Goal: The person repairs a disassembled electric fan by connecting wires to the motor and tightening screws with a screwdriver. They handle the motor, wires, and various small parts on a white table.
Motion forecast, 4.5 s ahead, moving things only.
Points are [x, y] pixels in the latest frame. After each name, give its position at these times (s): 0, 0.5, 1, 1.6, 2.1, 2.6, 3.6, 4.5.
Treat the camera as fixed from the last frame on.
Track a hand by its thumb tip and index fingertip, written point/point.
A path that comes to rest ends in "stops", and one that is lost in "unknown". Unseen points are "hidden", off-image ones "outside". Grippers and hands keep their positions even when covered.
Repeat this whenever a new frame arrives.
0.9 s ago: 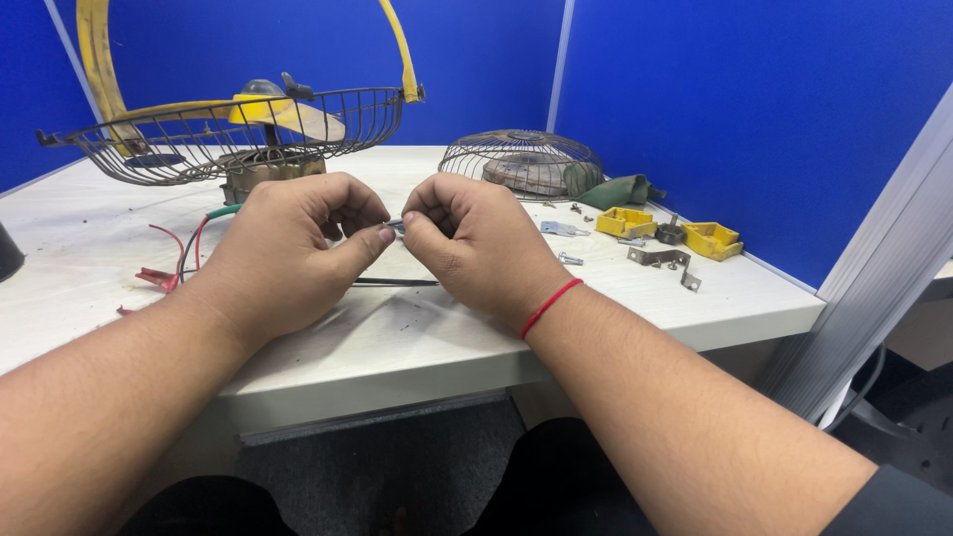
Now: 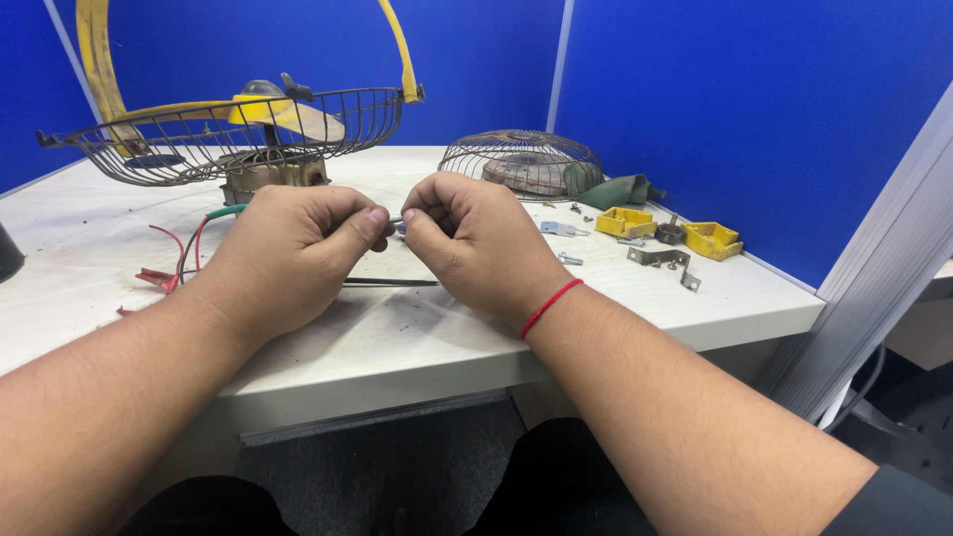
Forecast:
left hand: [383, 219]/[386, 231] [380, 221]/[381, 226] [385, 227]/[381, 215] [386, 229]/[376, 209] [385, 229]/[374, 200] [386, 229]/[376, 197] [385, 232]/[371, 192] [382, 234]/[372, 203]
right hand: [405, 218]/[403, 230] [403, 220]/[400, 227] [401, 223]/[398, 229] [397, 226]/[394, 227] [399, 225]/[393, 225] [400, 224]/[394, 222] [399, 231]/[392, 224] [396, 237]/[393, 225]

